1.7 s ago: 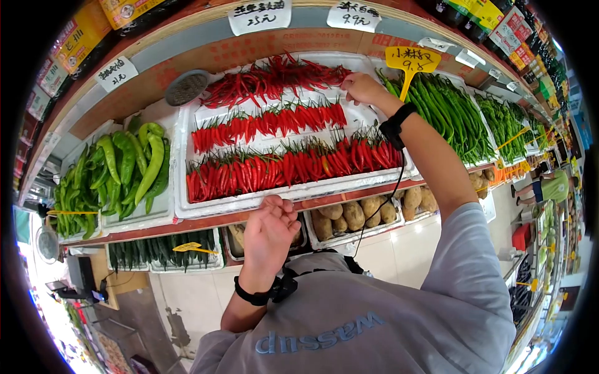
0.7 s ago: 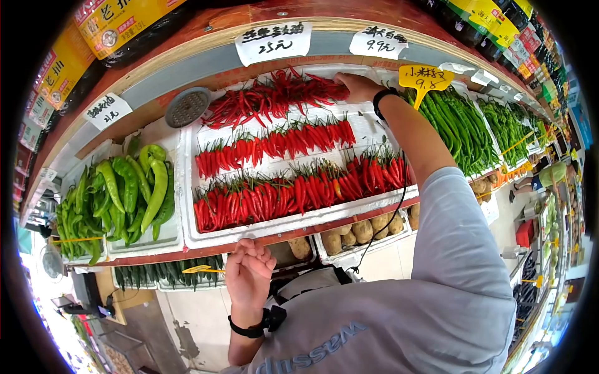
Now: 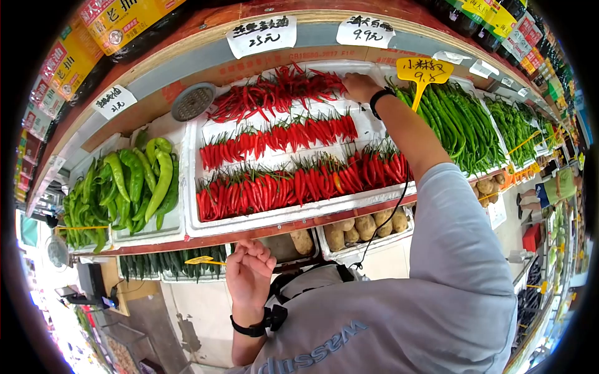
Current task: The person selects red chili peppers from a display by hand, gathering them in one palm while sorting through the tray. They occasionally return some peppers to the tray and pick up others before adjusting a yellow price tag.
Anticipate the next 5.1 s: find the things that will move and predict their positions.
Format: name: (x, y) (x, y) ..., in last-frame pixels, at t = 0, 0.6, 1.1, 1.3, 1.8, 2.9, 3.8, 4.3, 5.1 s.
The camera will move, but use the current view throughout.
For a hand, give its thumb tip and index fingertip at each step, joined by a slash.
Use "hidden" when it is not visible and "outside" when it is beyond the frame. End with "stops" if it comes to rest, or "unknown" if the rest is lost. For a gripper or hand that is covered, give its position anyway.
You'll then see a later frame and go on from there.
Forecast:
bunch of red chili peppers: (340, 87) (356, 70) (348, 88) (337, 177) (333, 254) (309, 243) (328, 228) (321, 236) (294, 243)
red chili pepper: hidden hidden hidden hidden hidden hidden hidden (320, 218) (356, 120)
left hand: (240, 247)/(247, 245) (249, 242)/(255, 242) (267, 212)/(285, 200) (287, 190)/(316, 178) (330, 216)/(355, 215) (309, 219)/(319, 218) (316, 206)/(322, 194) (313, 219)/(313, 194) (288, 228)/(294, 202)
right hand: (348, 92)/(347, 83) (346, 62)/(350, 70) (347, 85)/(344, 94) (345, 178)/(344, 183) (352, 251)/(343, 235) (351, 117)/(361, 120) (330, 235)/(343, 217) (333, 229)/(336, 213) (362, 126)/(366, 130)

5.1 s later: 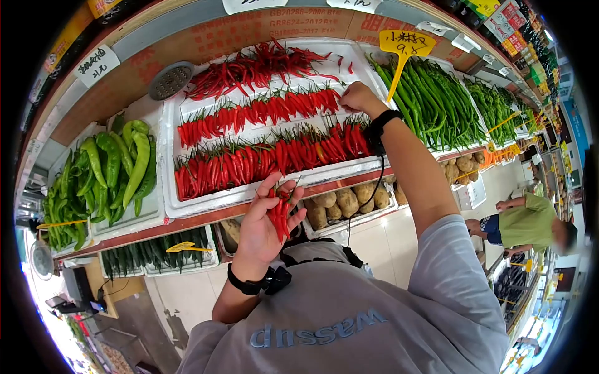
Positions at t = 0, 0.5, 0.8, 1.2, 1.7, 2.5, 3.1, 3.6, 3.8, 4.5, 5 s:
bunch of red chili peppers: (280, 213) (290, 213) (296, 216) (296, 207) (295, 207) (282, 208) (294, 203) (278, 210) (269, 212) (265, 217) (270, 220)
left hand: (273, 197)/(278, 171) (284, 196)/(290, 171) (290, 197)/(296, 174) (285, 191)/(289, 161) (282, 188)/(290, 163) (275, 192)/(282, 169) (282, 185)/(294, 156) (265, 190)/(277, 165) (256, 193)/(266, 171) (253, 199)/(260, 178) (259, 200)/(266, 181)
right hand: (342, 100)/(346, 104) (343, 95)/(342, 99) (345, 97)/(339, 97) (330, 119)/(325, 113) (327, 202)/(316, 195) (343, 86)/(334, 81) (311, 183)/(308, 173) (301, 115)/(296, 106) (292, 94)/(288, 89) (294, 98)/(286, 96) (295, 100)/(291, 96)

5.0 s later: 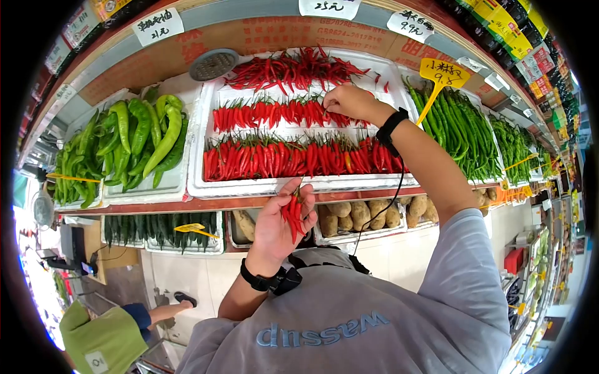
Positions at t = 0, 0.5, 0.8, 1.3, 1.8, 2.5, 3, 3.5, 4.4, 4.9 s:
bunch of red chili peppers: (293, 215) (285, 215) (288, 212) (299, 203) (306, 195) (285, 190) (282, 189) (286, 194) (294, 202) (308, 199)
red chili pepper: hidden hidden hidden hidden (318, 194) (378, 100) (373, 112) (373, 112) (371, 113) hidden
left hand: (286, 195)/(296, 178) (278, 196)/(288, 178) (277, 192)/(291, 169) (289, 187)/(291, 159) (292, 177)/(286, 162) (283, 177)/(278, 161) (280, 176)/(277, 161) (282, 179)/(280, 167) (292, 187)/(290, 176) (305, 182)/(305, 154)
right hand: (332, 108)/(330, 103) (329, 95)/(326, 90) (328, 80)/(326, 74) (308, 221)/(315, 205) (327, 207)/(333, 199) (387, 95)/(388, 99) (371, 112)/(376, 115) (377, 115)/(381, 117) (375, 115)/(377, 114) (385, 104)/(381, 107)

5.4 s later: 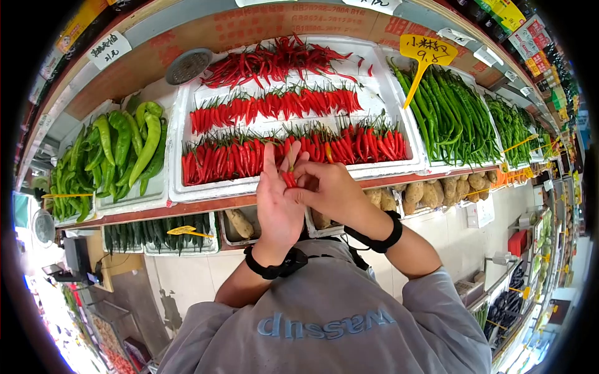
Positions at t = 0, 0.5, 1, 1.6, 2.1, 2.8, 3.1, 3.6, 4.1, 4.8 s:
bunch of red chili peppers: hidden hidden hidden hidden hidden (325, 56) (327, 57) (336, 51) (347, 43) (258, 114)
red chili pepper: (290, 180) (371, 87) (368, 102) (361, 100) hidden hidden hidden hidden hidden hidden
left hand: (262, 169)/(276, 140) (278, 176)/(285, 150) (277, 188)/(289, 171) (273, 191)/(285, 183) (241, 193)/(252, 188) (226, 199)/(235, 195) (230, 202)/(239, 198) (232, 205)/(241, 201) (242, 201)/(251, 197) (249, 100)/(270, 89)
right hand: (292, 195)/(299, 179) (364, 93)/(371, 96) (363, 93)/(369, 99) (366, 88)/(366, 93) (324, 63)/(313, 42) (329, 63)/(329, 51) (331, 59)/(332, 51) (343, 51)/(346, 52) (341, 40)/(343, 46) (274, 123)/(283, 128)

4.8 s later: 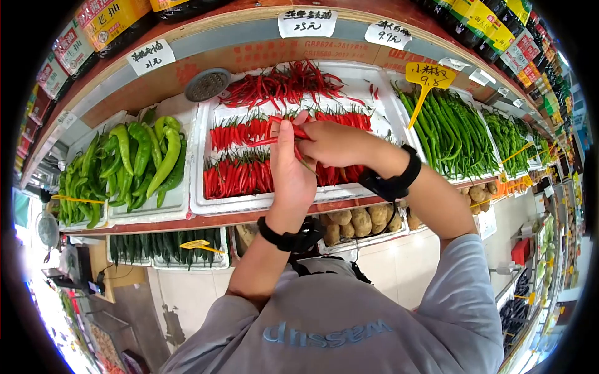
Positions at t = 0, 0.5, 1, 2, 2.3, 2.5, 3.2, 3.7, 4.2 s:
bunch of red chili peppers: (285, 134) (274, 146) (251, 174) (313, 214) (321, 221) (325, 226) (324, 237) (328, 224) (305, 226)
red chili pepper: hidden (307, 133) (382, 103) hidden hidden hidden hidden hidden hidden
red chili pepper: hidden hidden hidden hidden hidden hidden (351, 238) (371, 228) (375, 107)
left hand: (280, 121)/(296, 112) (258, 126)/(264, 128) (243, 155)/(250, 151) (309, 202)/(318, 194) (323, 212)/(334, 197) (330, 222)/(338, 201) (324, 218)/(333, 222) (333, 211)/(341, 207) (307, 200)/(318, 205)
right hand: (300, 143)/(306, 148) (315, 142)/(301, 134) (385, 107)/(390, 103) (359, 194)/(363, 193) (333, 224)/(339, 216) (340, 223)/(345, 217) (342, 234)/(347, 222) (361, 233)/(362, 220) (379, 108)/(382, 107)

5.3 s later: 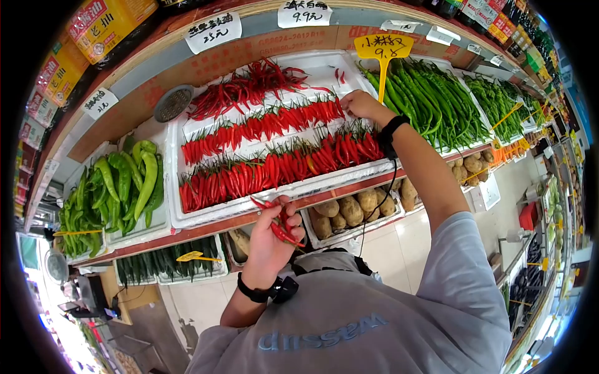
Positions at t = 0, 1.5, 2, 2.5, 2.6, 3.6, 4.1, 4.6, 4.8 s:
bunch of red chili peppers: (280, 224) (296, 203) (279, 203) (274, 210) (272, 211) (294, 203) (291, 204) (274, 194) (275, 202)
red chili pepper: hidden (301, 209) (284, 207) (280, 216) (277, 216) (299, 208) (306, 207) (329, 151) (346, 95)
left hand: (278, 204)/(284, 199) (280, 185)/(291, 158) (265, 184)/(274, 162) (265, 190)/(274, 174) (262, 191)/(272, 176) (284, 183)/(297, 165) (283, 186)/(288, 177) (276, 186)/(281, 187) (275, 189)/(282, 192)
right hand: (349, 102)/(342, 104) (316, 202)/(319, 191) (332, 120)/(334, 113) (339, 103)/(346, 102) (337, 99)/(349, 100) (338, 105)/(339, 107) (307, 210)/(308, 199) (337, 155)/(331, 147) (354, 102)/(354, 96)

